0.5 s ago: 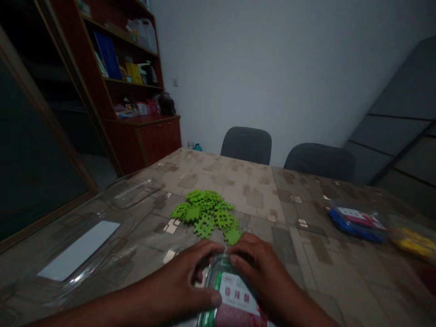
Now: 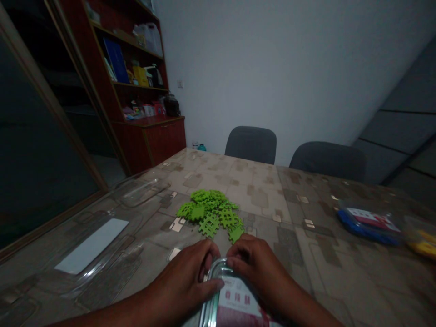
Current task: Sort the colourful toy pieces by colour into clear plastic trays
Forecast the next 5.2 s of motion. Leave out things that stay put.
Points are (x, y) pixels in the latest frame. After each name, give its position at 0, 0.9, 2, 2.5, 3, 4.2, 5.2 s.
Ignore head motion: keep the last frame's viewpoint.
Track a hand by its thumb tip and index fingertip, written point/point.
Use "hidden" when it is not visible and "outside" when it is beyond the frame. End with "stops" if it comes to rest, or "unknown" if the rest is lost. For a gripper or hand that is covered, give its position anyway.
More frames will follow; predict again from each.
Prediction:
clear plastic tray for green pieces: (232, 304) (231, 299) (229, 301) (226, 302) (227, 297) (171, 190) (191, 196)
clear labelled lid of green-piece box: (236, 300) (237, 299) (231, 300) (228, 301) (255, 287) (240, 240) (233, 206)
bunch of green snowflake toy pieces: (219, 300) (216, 304) (211, 305) (212, 305) (225, 300) (163, 183) (185, 189)
left hand: (217, 281)/(216, 269) (216, 272)/(215, 263) (219, 260)/(211, 266) (219, 269)/(210, 274) (220, 260)/(210, 275) (158, 177)/(143, 180) (170, 205)/(171, 210)
right hand: (230, 262)/(226, 265) (231, 264)/(229, 266) (219, 261)/(216, 268) (213, 262)/(218, 272) (250, 219)/(250, 232) (257, 212)/(253, 209) (246, 188)/(244, 189)

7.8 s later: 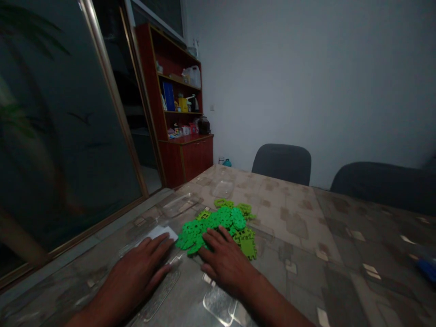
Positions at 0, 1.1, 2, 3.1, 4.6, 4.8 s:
clear labelled lid of green-piece box: (155, 245) (145, 254) stops
clear plastic tray for blue pieces: (429, 271) (429, 271) (395, 318) outside outside outside
clear labelled lid of blue-piece box: outside outside (380, 300) outside outside outside
bunch of blue snowflake toy pieces: (429, 271) (429, 271) (363, 314) outside outside outside
left hand: (167, 261)/(175, 243) (310, 319)/outside (312, 284)/(303, 267) (278, 297)/(274, 276) (272, 295)/(271, 282) (277, 304)/(273, 289)
right hand: (199, 271)/(198, 256) outside (365, 326)/(350, 316) (329, 301)/(322, 306) (313, 298)/(321, 308) (310, 309)/(319, 314)

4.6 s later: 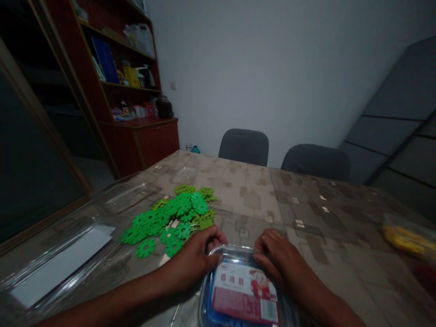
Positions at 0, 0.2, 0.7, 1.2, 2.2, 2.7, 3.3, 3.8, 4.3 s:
clear plastic tray for blue pieces: (244, 298) (244, 299) (243, 300) (247, 304) (247, 305) (245, 305) (245, 305) (241, 312) (232, 302)
clear labelled lid of blue-piece box: (244, 290) (245, 296) (245, 296) (250, 302) (249, 303) (248, 304) (248, 303) (247, 308) (237, 298)
bunch of blue snowflake toy pieces: (235, 313) (220, 307) (219, 306) (222, 308) (220, 309) (219, 311) (217, 308) (215, 316) (206, 312)
left hand: (223, 262)/(224, 252) (227, 268)/(225, 257) (231, 277)/(221, 258) (233, 284)/(221, 263) (223, 297)/(225, 266) (225, 304)/(216, 272) (224, 271)/(219, 274) (226, 267)/(222, 273) (224, 276)/(215, 280)
right hand: (256, 254)/(261, 260) (254, 263)/(259, 265) (247, 262)/(250, 262) (234, 269)/(240, 265) (230, 271)/(236, 269) (227, 276)/(226, 272) (235, 270)/(233, 265) (257, 282)/(272, 292) (254, 276)/(266, 285)

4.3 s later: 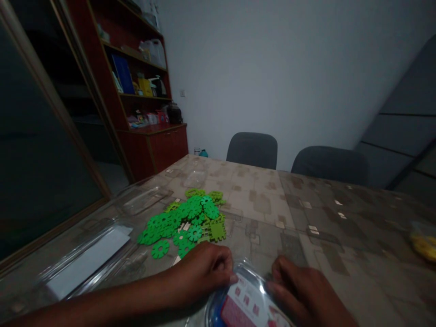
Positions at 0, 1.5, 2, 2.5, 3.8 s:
clear plastic tray for blue pieces: (245, 307) hidden (255, 300) (250, 298) (183, 190)
clear labelled lid of blue-piece box: (251, 303) (222, 248) (149, 243) (109, 241) (109, 241)
bunch of blue snowflake toy pieces: (219, 315) hidden (255, 305) (249, 300) (190, 198)
left hand: (236, 281)/(228, 284) (185, 227)/(195, 209) unknown

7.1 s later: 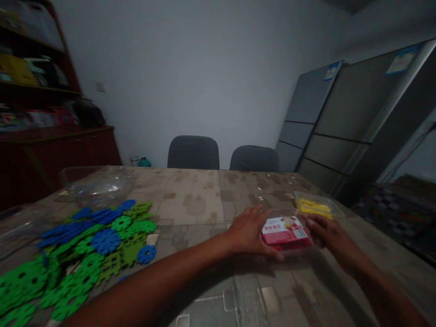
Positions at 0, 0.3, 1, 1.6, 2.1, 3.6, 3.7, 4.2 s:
clear lidded box of red pieces: (285, 233) (216, 274) (164, 316) (159, 315) (149, 321) (149, 326) (150, 325) (155, 317)
left hand: (281, 263)/(273, 211) outside/(215, 240) (131, 305)/(149, 264) (130, 303)/(137, 287) (130, 301)/(138, 286) (127, 314)/(128, 296) (127, 310)/(126, 303) (138, 271)/(130, 288)
right hand: (302, 218)/(299, 220) (244, 250)/(245, 256) (196, 262)/(195, 274) (171, 268)/(164, 281) (155, 275)/(147, 282) (147, 279)/(154, 281) (148, 274)/(155, 279) (155, 265)/(171, 278)

